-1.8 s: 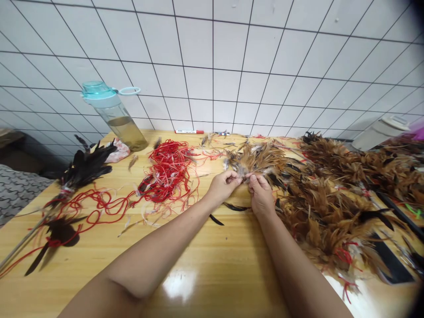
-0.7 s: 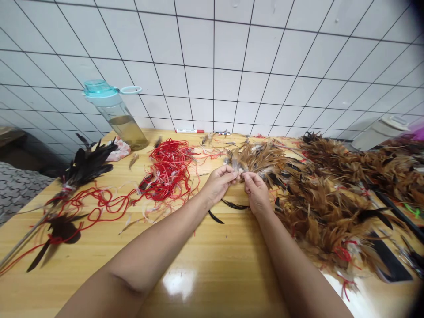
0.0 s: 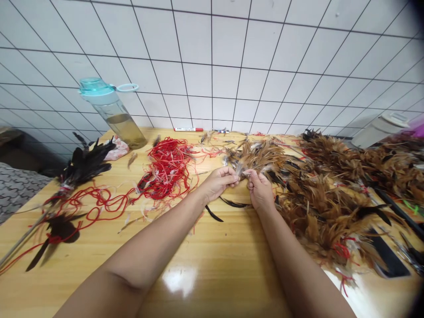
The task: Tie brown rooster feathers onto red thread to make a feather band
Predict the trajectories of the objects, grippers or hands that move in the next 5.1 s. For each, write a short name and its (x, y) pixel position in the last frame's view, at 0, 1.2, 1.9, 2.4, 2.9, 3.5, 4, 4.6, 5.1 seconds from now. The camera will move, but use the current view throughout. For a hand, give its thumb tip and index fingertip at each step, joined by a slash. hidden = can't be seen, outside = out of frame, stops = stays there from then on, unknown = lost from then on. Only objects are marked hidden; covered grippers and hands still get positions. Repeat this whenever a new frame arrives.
left hand: (241, 178)/(234, 178) (238, 176)/(236, 178) (243, 182)/(242, 181) (225, 163)/(223, 164) (231, 162)/(227, 167) (246, 175)/(240, 173) (246, 173)/(237, 175) (247, 176)/(241, 177) (244, 172)/(240, 171)
right hand: (252, 170)/(247, 173) (242, 174)/(244, 173) (242, 177)/(245, 184) (244, 173)/(242, 179) (246, 172)/(242, 177) (242, 175)/(244, 183) (242, 176)/(243, 182) (241, 176)/(242, 182) (238, 179)/(236, 180)

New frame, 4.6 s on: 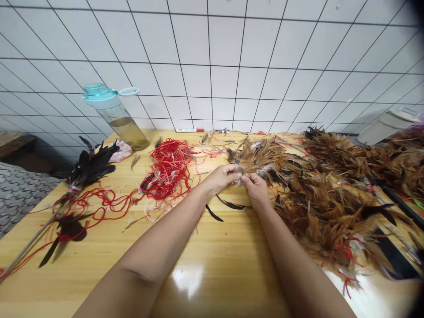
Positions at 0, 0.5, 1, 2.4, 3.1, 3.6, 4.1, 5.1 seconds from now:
left hand: (246, 176)/(241, 177) (243, 172)/(240, 171) (241, 169)/(237, 169) (244, 178)/(240, 177) (248, 180)/(242, 178) (243, 175)/(241, 177) stops

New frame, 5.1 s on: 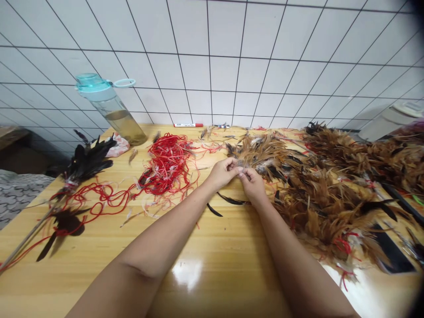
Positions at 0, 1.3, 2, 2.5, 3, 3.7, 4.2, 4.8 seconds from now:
bunch of brown rooster feathers: (250, 154) hidden (275, 154) (277, 154) (264, 155) (255, 156) (253, 156) (247, 157)
left hand: (242, 169)/(237, 170) (240, 171)/(246, 170) (245, 174)/(252, 170) (246, 170)/(248, 172) (217, 164)/(226, 158) (223, 174)/(222, 174) (225, 175)/(227, 177) (230, 173)/(231, 176)

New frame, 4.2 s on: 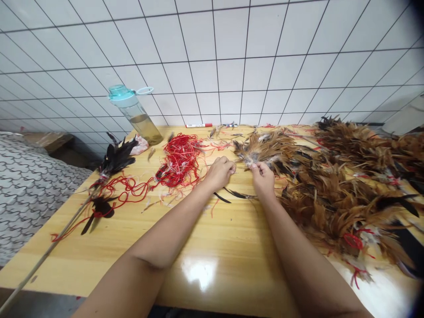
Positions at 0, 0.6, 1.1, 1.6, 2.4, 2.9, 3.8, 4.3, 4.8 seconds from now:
bunch of brown rooster feathers: (258, 152) (252, 153) (255, 153) (256, 153) (257, 152) (258, 153) (258, 152) (273, 148) (270, 149)
left hand: (232, 171)/(234, 172) (236, 168)/(238, 171) (225, 160)/(229, 157) (228, 161)/(230, 163) (246, 162)/(246, 164) (248, 163)/(245, 165) (249, 162)/(247, 166) (250, 167)/(253, 169) (241, 164)/(241, 163)
right hand: (252, 164)/(250, 169) (243, 170)/(241, 173) (247, 167)/(245, 171) unknown

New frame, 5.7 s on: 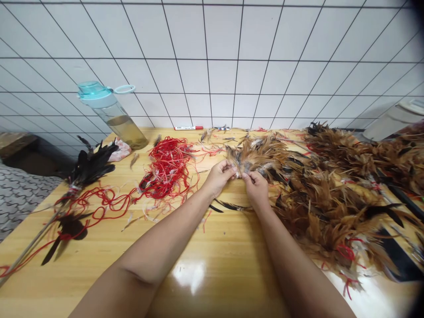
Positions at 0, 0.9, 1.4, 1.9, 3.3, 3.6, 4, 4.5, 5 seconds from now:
bunch of brown rooster feathers: (252, 159) (250, 160) (264, 155) (265, 156) (258, 156) (258, 156) (252, 157) stops
left hand: (240, 168)/(234, 169) (242, 173)/(236, 171) (238, 172)/(241, 168) (237, 173)/(239, 175) (226, 164)/(229, 163) (231, 167)/(233, 167) (237, 174)/(239, 174) stops
right hand: (243, 174)/(243, 181) (240, 176)/(242, 182) (253, 168)/(250, 171) (257, 168)/(253, 172) (249, 171)/(247, 175) (249, 170)/(247, 174) (244, 173)/(246, 181) (241, 175)/(244, 182) (243, 174)/(247, 182)

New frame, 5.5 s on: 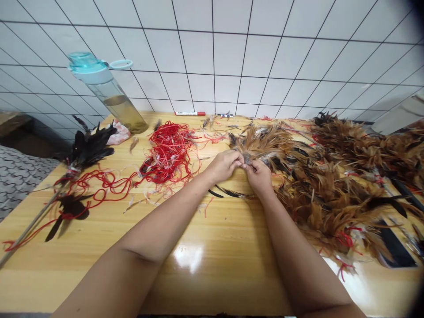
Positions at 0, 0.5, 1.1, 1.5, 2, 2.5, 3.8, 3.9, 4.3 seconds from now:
bunch of brown rooster feathers: (253, 148) (260, 144) (252, 147) (255, 148) (250, 146) (250, 146) (267, 144) (269, 144) (271, 144)
left hand: (239, 162)/(241, 165) (233, 152)/(234, 153) (241, 161)/(242, 163) (246, 165)/(244, 170) (243, 157)/(239, 162) (245, 154)/(238, 160) (238, 155)/(242, 151) (237, 155)/(241, 152) (257, 154)/(256, 157)
right hand: (243, 165)/(248, 172) (253, 158)/(250, 161) (243, 164)/(248, 173) unknown

